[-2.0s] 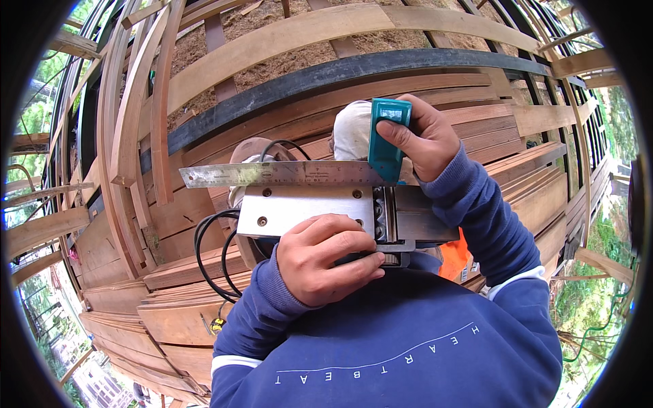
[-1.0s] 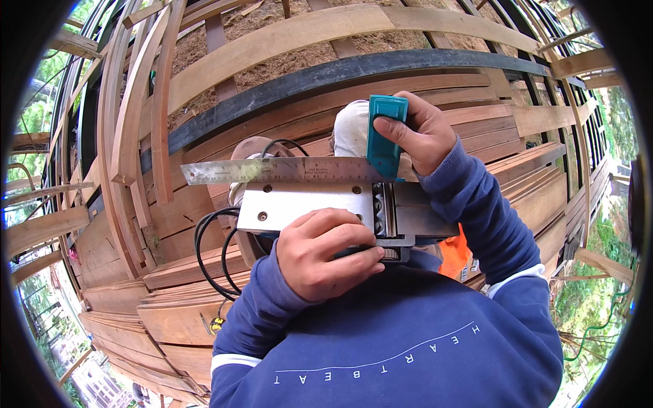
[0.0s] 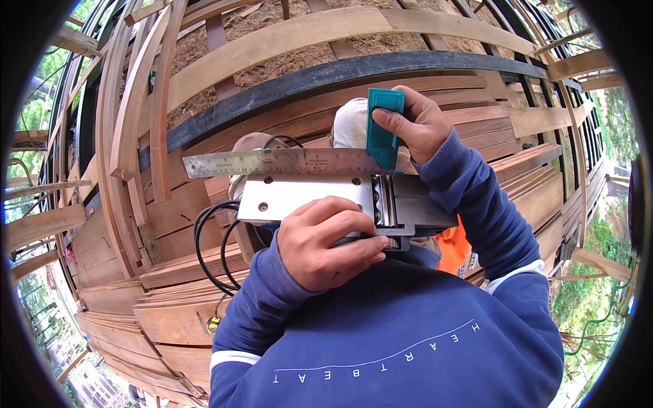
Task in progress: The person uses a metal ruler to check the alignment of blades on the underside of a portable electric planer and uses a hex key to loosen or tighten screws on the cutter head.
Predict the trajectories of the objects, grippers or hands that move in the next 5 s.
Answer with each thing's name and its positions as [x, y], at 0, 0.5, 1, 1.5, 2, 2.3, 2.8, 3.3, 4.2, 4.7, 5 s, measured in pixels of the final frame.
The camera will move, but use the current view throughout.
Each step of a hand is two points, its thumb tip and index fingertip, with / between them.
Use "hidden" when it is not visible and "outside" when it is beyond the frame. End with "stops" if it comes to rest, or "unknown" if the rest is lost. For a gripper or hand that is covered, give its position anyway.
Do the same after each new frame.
left hand: [371, 251]/[385, 239] [372, 251]/[384, 240] [372, 251]/[384, 240] [371, 252]/[384, 240] [372, 253]/[385, 241] [372, 251]/[384, 241] [371, 249]/[383, 239] [370, 235]/[379, 223] [369, 234]/[378, 221] [368, 239]/[377, 228] [368, 244]/[380, 235]
right hand: [374, 113]/[373, 111] [373, 113]/[372, 111] [373, 112]/[374, 112] [375, 113]/[374, 112] [376, 114]/[371, 109] [374, 113]/[373, 112] [375, 115]/[372, 110] [364, 102]/[362, 99] [363, 102]/[359, 97] [365, 110]/[363, 106] [377, 108]/[375, 105]

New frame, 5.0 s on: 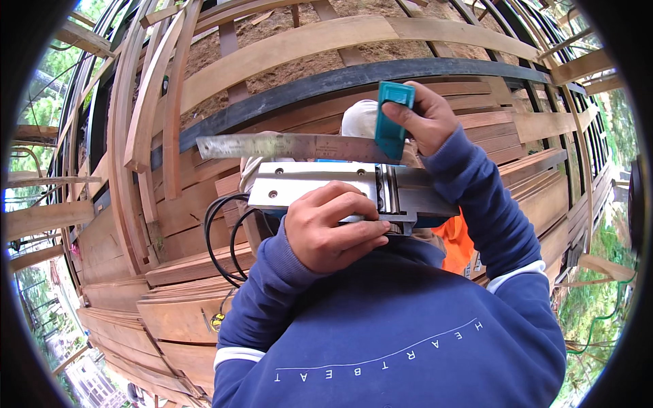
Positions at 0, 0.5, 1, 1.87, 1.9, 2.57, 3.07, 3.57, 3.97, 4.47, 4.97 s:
electric hand planer: [347, 187] [352, 199] [346, 185] [344, 183] [344, 183] [345, 180] [343, 179] [344, 179] [344, 180] [341, 187] [370, 204]
metal square ruler with teal handle: [329, 147] [332, 180] [324, 195] [323, 191] [323, 191] [322, 185] [319, 183] [320, 183] [321, 183] [321, 148] [433, 220]
left hand: [375, 236]/[387, 225] [369, 246]/[386, 231] [374, 240]/[386, 234] [374, 240]/[381, 233] [374, 240]/[381, 233] [374, 234]/[381, 222] [374, 230]/[380, 217] [375, 229]/[381, 216] [375, 230]/[381, 217] [371, 232]/[380, 221] [363, 262]/[386, 253]
right hand: [384, 107]/[382, 105] [394, 136]/[389, 126] [385, 149]/[380, 135] [383, 148]/[377, 134] [383, 149]/[377, 134] [377, 138]/[377, 133] [375, 132]/[374, 131] [376, 130]/[373, 129] [377, 131]/[374, 130] [406, 110]/[403, 107] [460, 239]/[456, 242]

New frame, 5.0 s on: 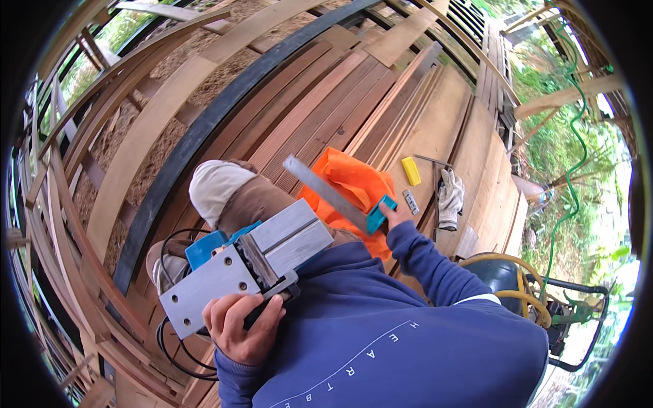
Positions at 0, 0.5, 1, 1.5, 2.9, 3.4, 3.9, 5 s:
electric hand planer: [243, 267] [236, 281] [237, 279] [229, 279] hidden [222, 277] hidden [222, 277]
T-handle socket wrench: [435, 184] [439, 215] [439, 157] [299, 86] [185, 145] [190, 138] [180, 148] [175, 147]
left hand: [277, 312]/[281, 300] [283, 320]/[290, 298] [287, 315]/[300, 293] [286, 304]/[290, 292] unknown
right hand: [378, 201]/[378, 206] [435, 205]/[443, 199] [444, 133]/[437, 133] [259, 143]/[256, 146] [192, 227]/[202, 221] [182, 197]/[199, 191] [183, 205]/[194, 201] [187, 203]/[189, 203]

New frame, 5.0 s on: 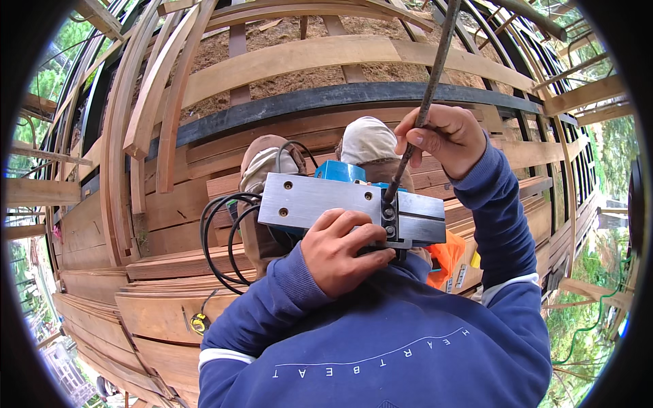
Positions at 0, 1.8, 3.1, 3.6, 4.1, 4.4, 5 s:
electric hand planer: [346, 204] [347, 203] [356, 210] [359, 210] [353, 214] [352, 214] [351, 203]
metal square ruler with teal handle: hidden hidden [417, 268] [417, 268] [435, 265] [457, 222] [365, 138]
T-handle socket wrench: [430, 96] [440, 114] [439, 266] [447, 260] [454, 254] [454, 254] hidden
left hand: [374, 261]/[390, 253] [376, 257]/[392, 251] [351, 266]/[369, 257] [355, 265]/[374, 257] [367, 271]/[384, 264] [368, 272]/[383, 264] [369, 262]/[383, 249]
right hand: [405, 133]/[398, 134] [410, 160]/[403, 161] [425, 281]/[428, 288] [430, 267]/[437, 269] [434, 263]/[436, 262] [489, 232]/[489, 225] [455, 152]/[452, 128]

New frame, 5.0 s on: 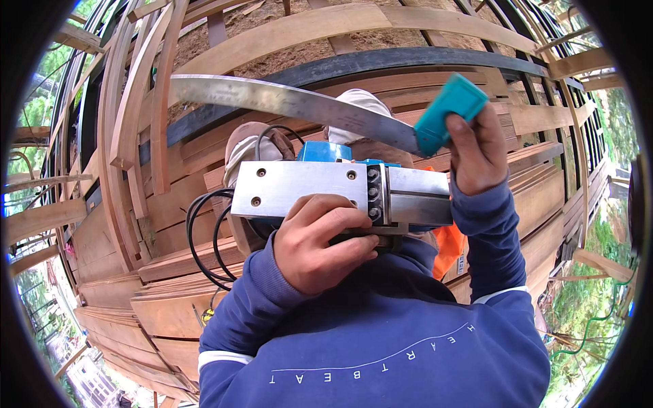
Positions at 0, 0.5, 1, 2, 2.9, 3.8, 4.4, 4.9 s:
metal square ruler with teal handle: [342, 113] [318, 140] [313, 146] stops
right hand: [452, 120]/[446, 91] [394, 104]/[383, 91] [381, 105]/[370, 95] [377, 107]/[367, 98] [376, 109]/[366, 97] [379, 105]/[367, 90] [379, 107]/[368, 96] [378, 109]/[368, 97]

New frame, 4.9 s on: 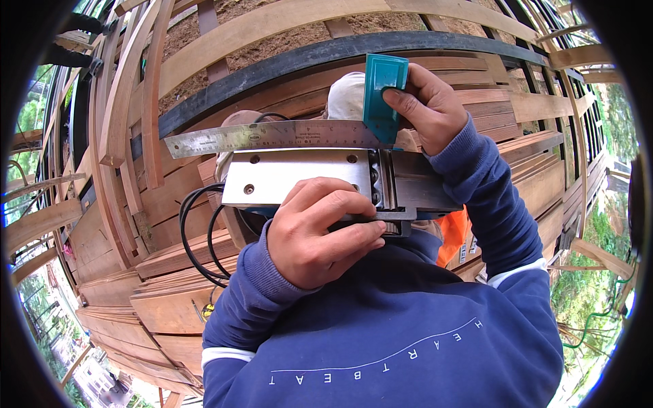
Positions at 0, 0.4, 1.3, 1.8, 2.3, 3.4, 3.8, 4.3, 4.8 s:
metal square ruler with teal handle: [311, 133] [311, 134] [311, 133] [311, 134] [311, 134] [312, 134] [313, 131] [309, 175] [306, 186]
right hand: [383, 91]/[372, 79] [384, 92]/[372, 79] [383, 91]/[372, 78] [384, 92]/[371, 78] [384, 92]/[371, 78] [385, 93]/[372, 78] [390, 90]/[377, 77] [408, 126]/[393, 102] [410, 144]/[396, 116]

